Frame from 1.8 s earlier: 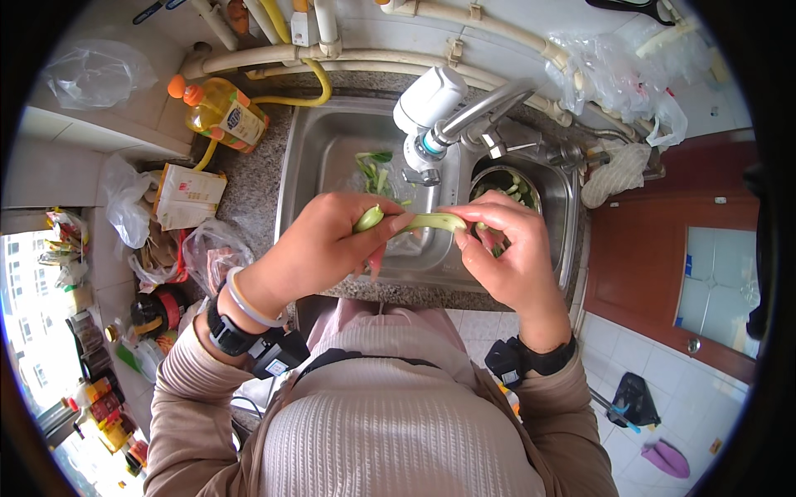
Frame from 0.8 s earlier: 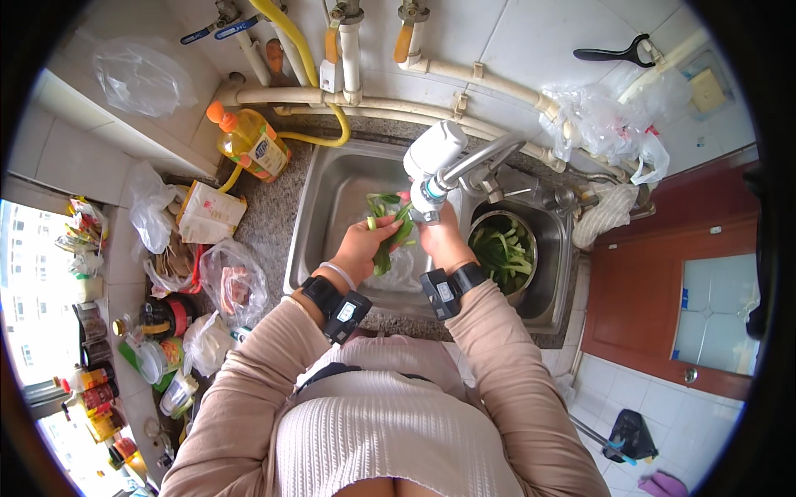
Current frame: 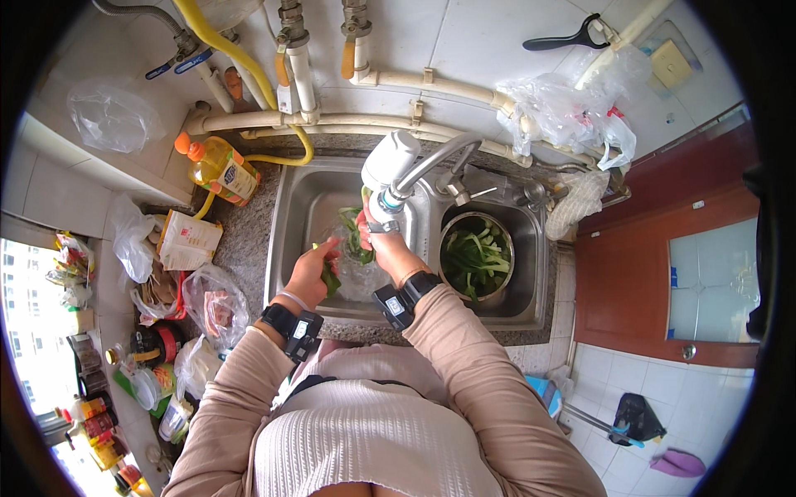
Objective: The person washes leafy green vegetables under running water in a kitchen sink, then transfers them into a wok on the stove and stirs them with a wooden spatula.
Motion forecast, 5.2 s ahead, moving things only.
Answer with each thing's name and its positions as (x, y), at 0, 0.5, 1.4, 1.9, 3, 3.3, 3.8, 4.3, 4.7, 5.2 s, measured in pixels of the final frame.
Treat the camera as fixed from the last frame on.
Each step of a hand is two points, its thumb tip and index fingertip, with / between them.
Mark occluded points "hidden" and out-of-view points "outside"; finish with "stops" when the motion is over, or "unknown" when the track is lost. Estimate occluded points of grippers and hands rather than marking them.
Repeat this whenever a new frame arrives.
leafy green vegetable stalk: (366, 211) (490, 236) hidden hidden hidden hidden hidden hidden hidden hidden
small handful of leafy greens: (328, 273) (351, 251) (364, 245) (362, 249) (359, 234) (357, 238) (359, 242) (457, 213) (465, 232) hidden
left hand: (329, 239)/(337, 243) (351, 238)/(362, 242) (364, 237)/(365, 235) (362, 235)/(364, 233) (364, 232)/(358, 219) (358, 236)/(355, 226) (364, 240)/(359, 231) (350, 252)/(351, 245) (349, 254)/(350, 250) (328, 271)/(329, 266)
right hand: (362, 204)/(356, 219) (488, 236)/(486, 234) (377, 207)/(368, 207) (375, 219)/(365, 212) (381, 208)/(383, 209) (386, 214)/(384, 210) (382, 225)/(380, 219) (474, 207)/(489, 201) (485, 220)/(490, 210) (419, 251)/(421, 243)

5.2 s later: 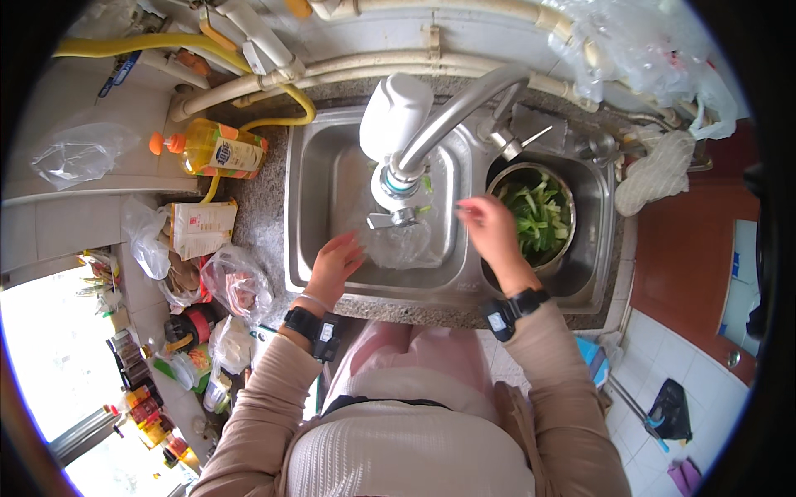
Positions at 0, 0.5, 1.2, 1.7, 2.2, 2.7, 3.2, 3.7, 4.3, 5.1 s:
bunch of leafy greens: (424, 186) (390, 183) (376, 197) (354, 221) (357, 226) (351, 244) (350, 242) (350, 238) stops
left hand: (352, 241)/(356, 233) (340, 252)/(346, 238) (340, 223)/(349, 214) (339, 205)/(365, 192) (350, 208)/(367, 199) (341, 219)/(349, 224) (351, 206)/(356, 211) (342, 214)/(353, 225) (355, 213)/(362, 226) (356, 209)/(364, 215)
right hand: (459, 215)/(463, 204) (392, 196)/(404, 173) (380, 192)/(384, 183) (363, 234)/(355, 205) (368, 227)/(366, 206) (374, 186)/(371, 174) (372, 192)/(377, 187) (410, 214)/(421, 201) (424, 207)/(432, 195) (380, 218)/(382, 211)

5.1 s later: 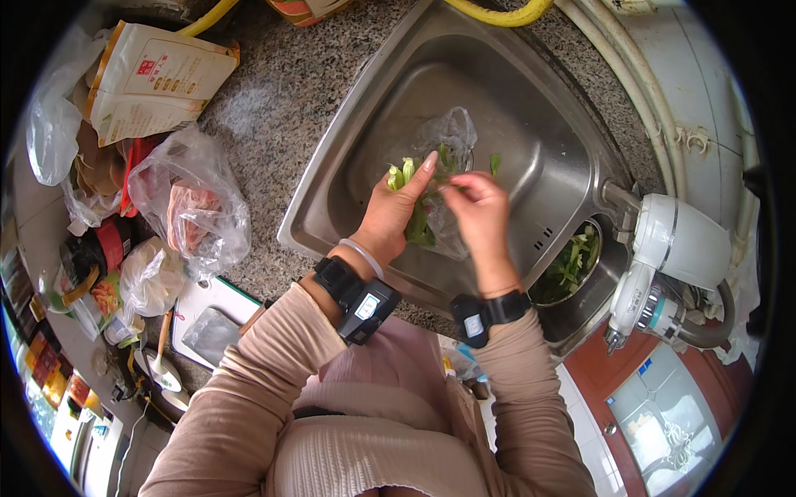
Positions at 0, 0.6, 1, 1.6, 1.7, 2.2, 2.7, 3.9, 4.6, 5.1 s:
bunch of leafy greens: (409, 201) (395, 192) (387, 199) (414, 197) (406, 200) (386, 202) (381, 196) (373, 202) (473, 246) (478, 232)
clear plastic bag: (443, 180) (443, 180) (443, 180) (443, 180) (443, 180) (443, 180) (436, 185) (402, 188) (393, 184) (388, 182)
left hand: (427, 162)/(423, 170) (403, 159)/(415, 165) (397, 163)/(399, 177) (431, 170)/(440, 169) (412, 168)/(421, 167) (404, 169)/(403, 182) (395, 163)/(393, 177) (390, 153)/(390, 167) (494, 198)/(498, 207) (497, 186)/(504, 187)
right hand: (443, 186)/(449, 179) (415, 205)/(415, 193) (442, 162)/(454, 151) (432, 200)/(435, 187) (446, 194)/(448, 179) (460, 167)/(466, 155) (426, 202)/(446, 186) (426, 222)/(417, 199) (599, 227)/(629, 205) (590, 211)/(621, 193)

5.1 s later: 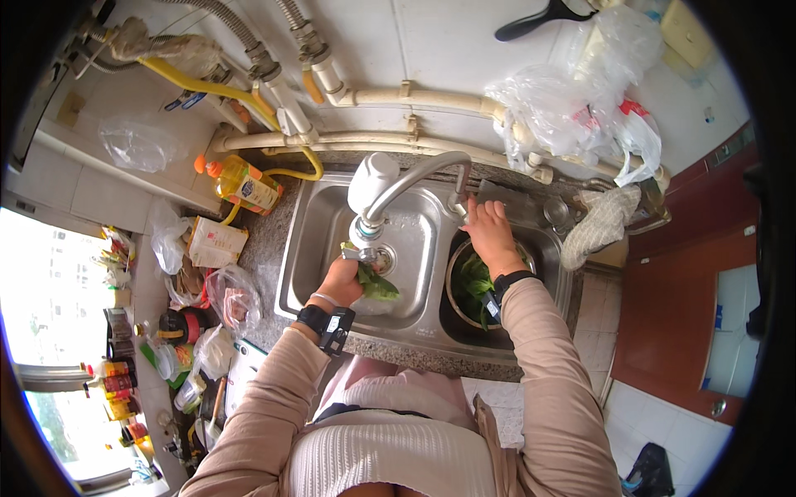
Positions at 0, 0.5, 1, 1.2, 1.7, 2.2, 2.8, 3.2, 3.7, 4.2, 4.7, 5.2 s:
chrome faucet lever: (470, 214) (465, 213) (465, 213) (465, 211) (488, 213) stops
left hand: (361, 247)/(369, 246) (367, 239)/(372, 234) (366, 238)/(371, 235) (368, 238)/(375, 237) (377, 255)/(378, 260) (373, 240)/(383, 253) (375, 243)/(384, 246) (365, 248)/(377, 243) (361, 242)/(377, 232) (372, 253)/(379, 242) (368, 248)/(378, 242) (373, 253)/(381, 253)
right hand: (464, 227)/(473, 197) (461, 227)/(472, 196) (461, 226)/(472, 196) (460, 223)/(470, 193) (374, 245)/(368, 242) (377, 236)/(374, 238) (388, 249)/(393, 245) (404, 238)/(403, 239) (370, 244)/(379, 239) (387, 240)/(390, 232) (396, 234)/(399, 234) (374, 239)/(384, 241)

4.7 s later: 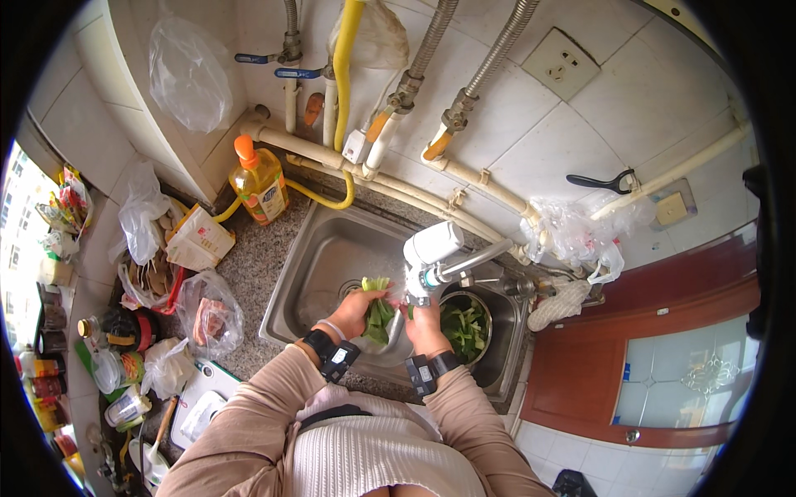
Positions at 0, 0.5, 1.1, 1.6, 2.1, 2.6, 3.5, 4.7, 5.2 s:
left hand: (386, 289)/(392, 285) (392, 296)/(397, 296) (392, 304)/(394, 307) (397, 305)/(401, 308) (399, 306)/(402, 306) (388, 297)/(391, 296) (377, 289)/(381, 289) (390, 298)/(397, 299) (375, 286)/(380, 281)
right hand: (413, 282)/(411, 282) (396, 283)/(399, 286) (393, 284)/(396, 292) (396, 286)/(394, 290) (400, 284)/(397, 291) (400, 278)/(395, 285) (415, 279)/(411, 281) (406, 298)/(403, 296) (380, 293)/(375, 300)

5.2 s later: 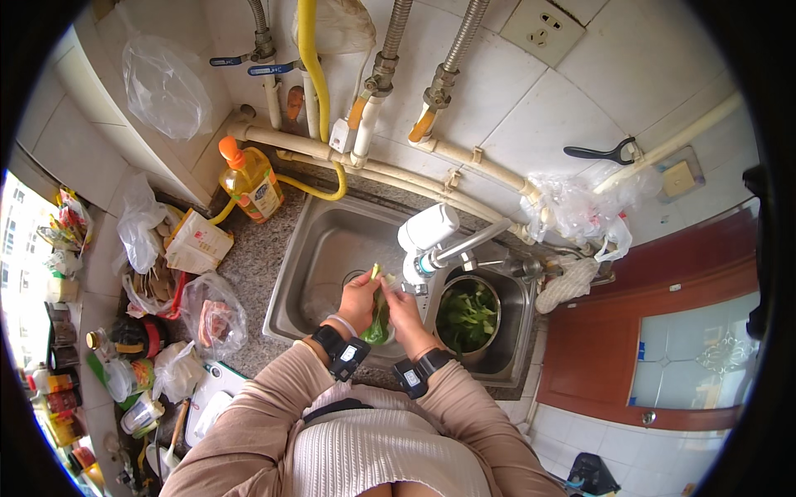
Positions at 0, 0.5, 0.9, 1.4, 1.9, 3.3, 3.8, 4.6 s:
bunch of leafy greens: (377, 314) (386, 291) (387, 285) (389, 304) (387, 302) (469, 288) (472, 277) (476, 315)
chrome faucet lever: (489, 262) (489, 262) (489, 262) (489, 262) (489, 262) (485, 262) (483, 258) (473, 256)
left hand: (378, 275)/(383, 270) (385, 278)/(390, 277) (382, 262)/(385, 268) (384, 270)/(390, 269) (384, 284)/(390, 267) (361, 261)/(373, 259) (363, 268)/(367, 269) (375, 293)/(373, 287)
right hand: (383, 282)/(379, 289) (396, 288)/(392, 298) (391, 296)/(388, 306) (392, 269)/(396, 265) (408, 268)/(400, 266) (479, 265)/(479, 260) (483, 253)/(484, 251) (475, 313)/(482, 307)

